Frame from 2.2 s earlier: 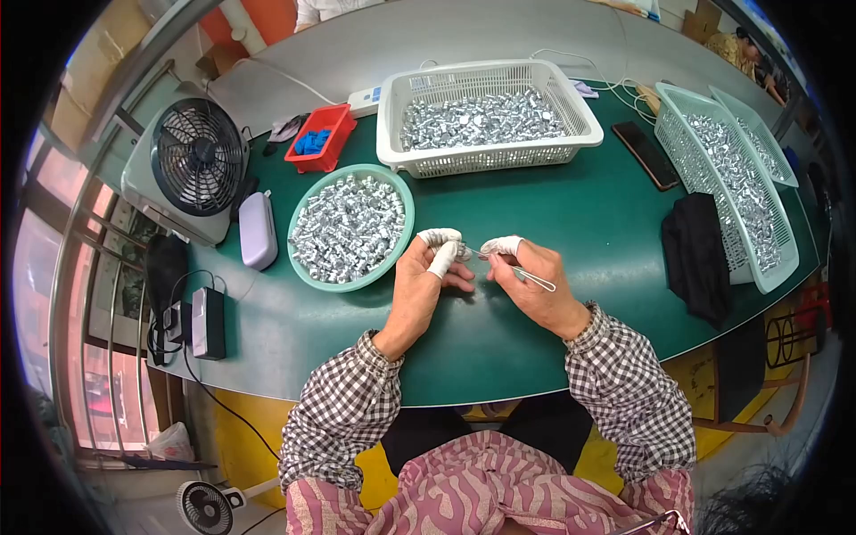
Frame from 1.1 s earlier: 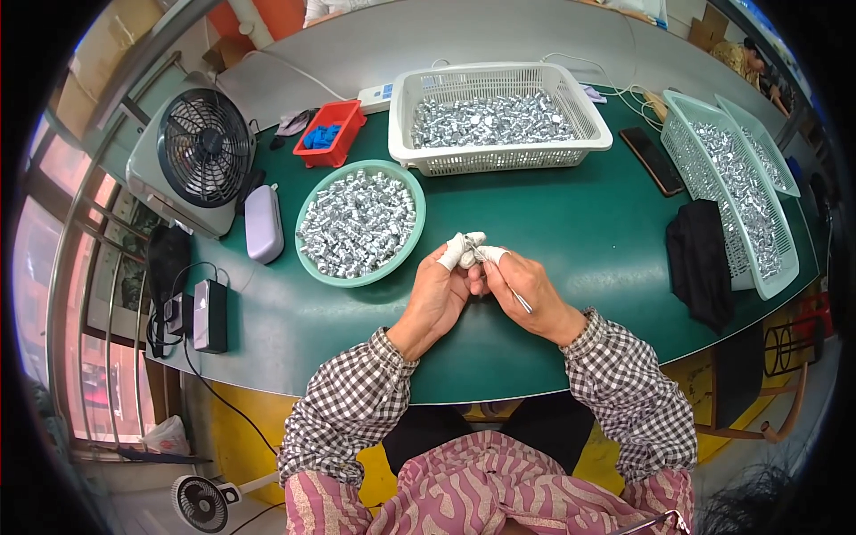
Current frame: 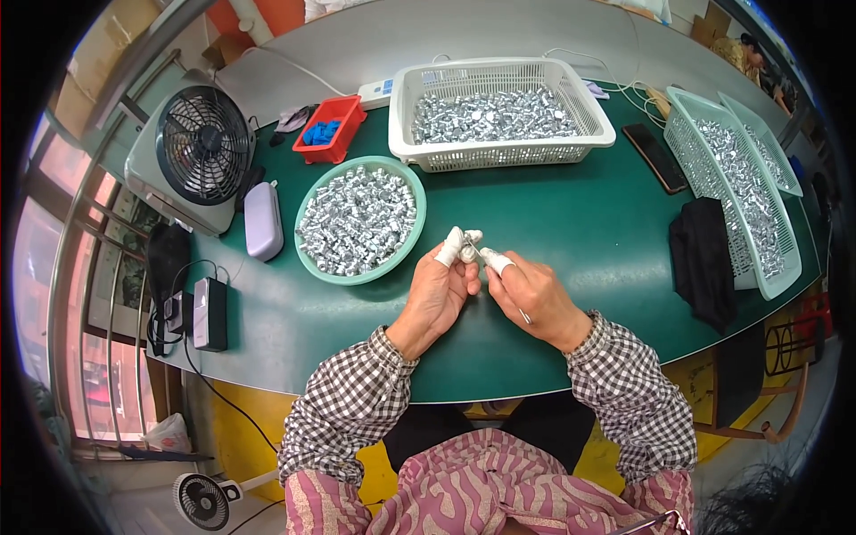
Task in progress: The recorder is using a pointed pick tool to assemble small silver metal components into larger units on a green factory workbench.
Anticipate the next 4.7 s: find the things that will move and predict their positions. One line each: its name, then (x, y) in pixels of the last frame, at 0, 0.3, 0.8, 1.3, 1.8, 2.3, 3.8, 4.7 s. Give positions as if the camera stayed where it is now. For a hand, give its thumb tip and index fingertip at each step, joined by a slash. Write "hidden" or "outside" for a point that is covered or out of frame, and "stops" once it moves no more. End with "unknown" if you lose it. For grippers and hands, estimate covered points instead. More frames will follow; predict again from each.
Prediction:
pointed metal pick tool: (500, 284) (501, 280) (502, 277) (511, 270) (520, 252) (522, 264) (529, 241) (552, 197)
small silver metal component: (468, 242) (473, 245) (473, 244) (459, 235) (461, 242) (467, 250) (486, 256) hidden
left hand: (455, 233)/(480, 238) (460, 236)/(487, 242) (462, 237)/(487, 243) (453, 232)/(476, 234) (449, 236)/(468, 236) (454, 238)/(474, 235) (473, 246)/(488, 245) (491, 230)/(478, 228)
right hand: (495, 276)/(495, 271) (494, 276)/(498, 272) (492, 269)/(493, 266) (497, 264)/(492, 261) (511, 249)/(502, 237) (502, 263)/(495, 252) (515, 244)/(505, 245) (541, 197)/(531, 207)

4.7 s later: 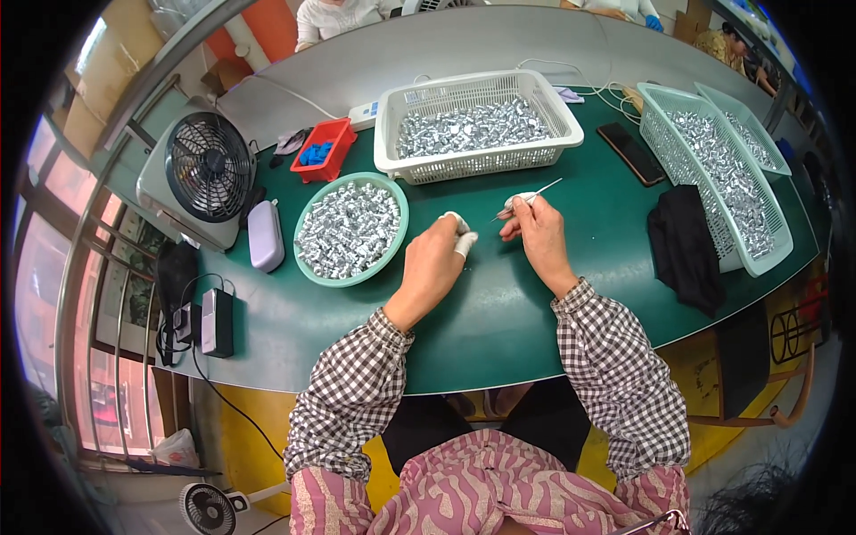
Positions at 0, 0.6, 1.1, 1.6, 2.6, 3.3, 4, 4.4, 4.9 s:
pointed metal pick tool: (527, 199) (529, 200) (527, 204) (521, 209) (516, 248) (508, 252) (491, 271) (478, 283) (483, 275)
small silver metal component: hidden hidden hidden hidden (466, 254) (466, 254) (450, 248) (451, 254) (456, 253)
left hand: (471, 233)/(459, 233) (469, 164)/(459, 158) (367, 191)/(370, 184) (331, 234)/(346, 225) (454, 251)/(465, 240) (451, 252)/(465, 243) (439, 242)/(461, 242) (442, 246)/(464, 252) (442, 246)/(466, 248)
right hand: (516, 200)/(508, 210) (517, 201)/(509, 212) (515, 206)/(507, 215) (511, 210)/(504, 218) (496, 245)/(488, 243) (487, 256)/(483, 247) (478, 272)/(483, 272) (471, 276)/(481, 278) (468, 270)/(475, 276)

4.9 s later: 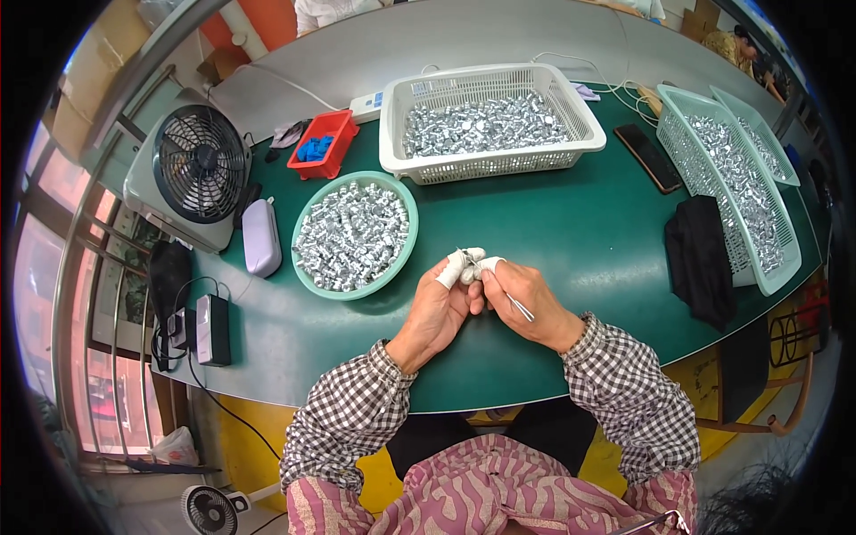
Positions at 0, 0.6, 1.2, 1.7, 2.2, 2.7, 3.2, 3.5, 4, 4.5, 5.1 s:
pointed metal pick tool: (499, 286) (492, 293) (504, 280) (496, 291) (497, 287) (514, 255) (523, 234) (525, 260) (505, 276) (516, 267) (519, 258)
left hand: (455, 253)/(479, 255) (455, 250)/(479, 257) (456, 248)/(484, 252) (457, 250)/(484, 254) (458, 251)/(483, 255) (450, 247)/(472, 244) (454, 246)/(472, 246) (447, 248)/(463, 246) (455, 252)/(473, 250) (466, 257)/(482, 256) (467, 259)/(482, 260)
right hand: (483, 281)/(490, 287) (485, 288)/(493, 289) (490, 273)/(490, 286) (486, 279)/(490, 288) (485, 280)/(495, 284) (498, 255)/(482, 253) (524, 231)/(506, 239) (513, 255)/(500, 254) (489, 278)/(489, 265) (501, 263)/(496, 258) (505, 252)/(498, 257)

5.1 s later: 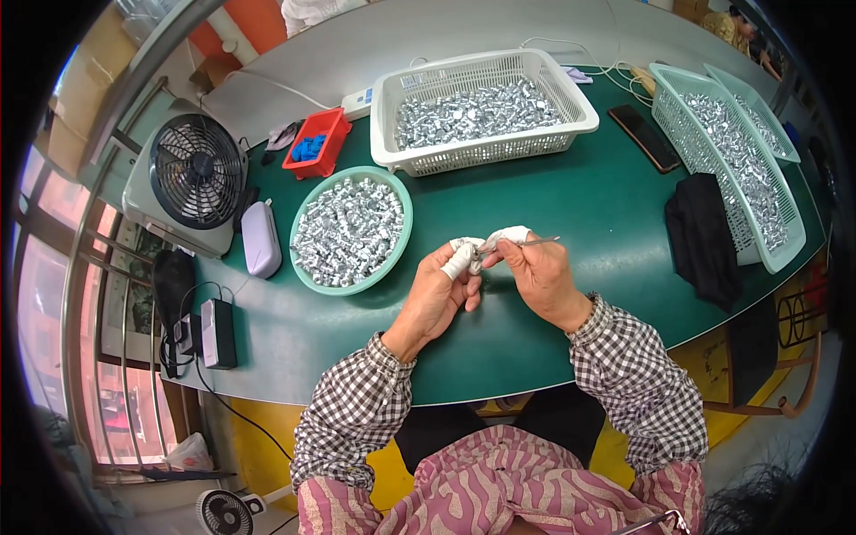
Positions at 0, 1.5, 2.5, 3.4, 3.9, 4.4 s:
pointed metal pick tool: (516, 245) (546, 187) (535, 198) (528, 250) (523, 252) (518, 256)
left hand: (465, 248)/(481, 248) (478, 194)/(467, 190) (381, 217)/(380, 206) (455, 244)/(467, 227) (461, 248)/(473, 235) unknown
right hand: (502, 239)/(496, 245) (533, 186)/(527, 202) (524, 196)/(518, 212) (503, 248)/(497, 238) (500, 254)/(493, 244) (499, 254)/(491, 244)

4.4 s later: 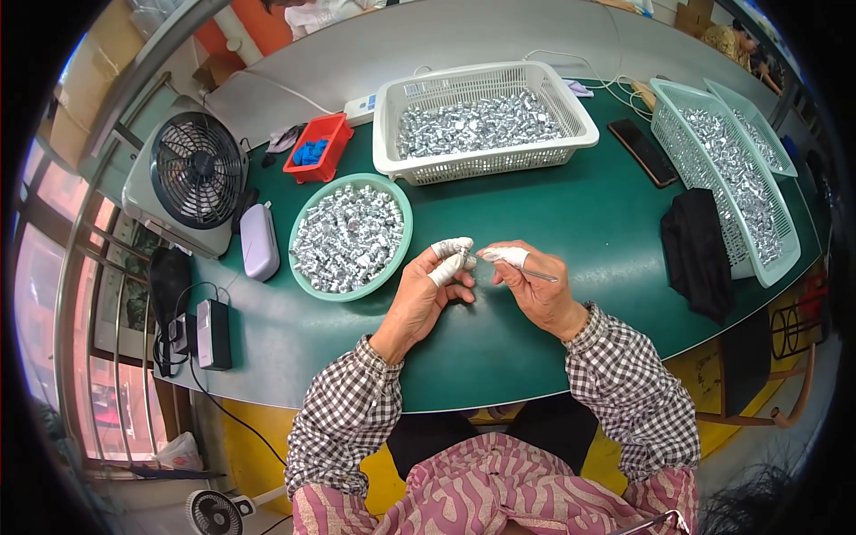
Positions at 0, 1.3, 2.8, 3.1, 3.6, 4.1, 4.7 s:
pointed metal pick tool: (515, 267) (479, 293) (487, 288) (488, 287) (505, 266) (498, 283) (504, 265)
right hand: (496, 266)/(489, 255) (477, 294)/(490, 295) (481, 285)/(495, 287) (478, 284)/(491, 288) (489, 259)/(476, 282) (483, 276)/(486, 285) (486, 259)/(485, 263)

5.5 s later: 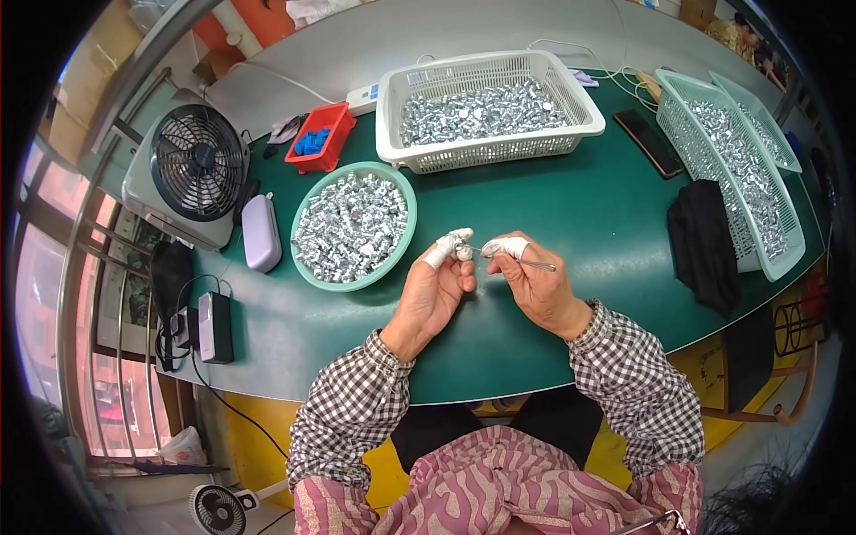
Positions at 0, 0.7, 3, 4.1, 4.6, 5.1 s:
pointed metal pick tool: (512, 259) (522, 239) (545, 195) (540, 204) (540, 211) (532, 253)
left hand: (451, 239)/(468, 236) (463, 247)/(479, 245) (413, 132)/(403, 125) (382, 217)/(384, 205) (463, 243)/(480, 239) (470, 252)/(476, 237)
right hand: (497, 258)/(492, 252) (501, 246)/(496, 246) (536, 190)/(526, 208) (531, 199)/(521, 217) (532, 206)/(521, 220) (518, 248)/(510, 248)

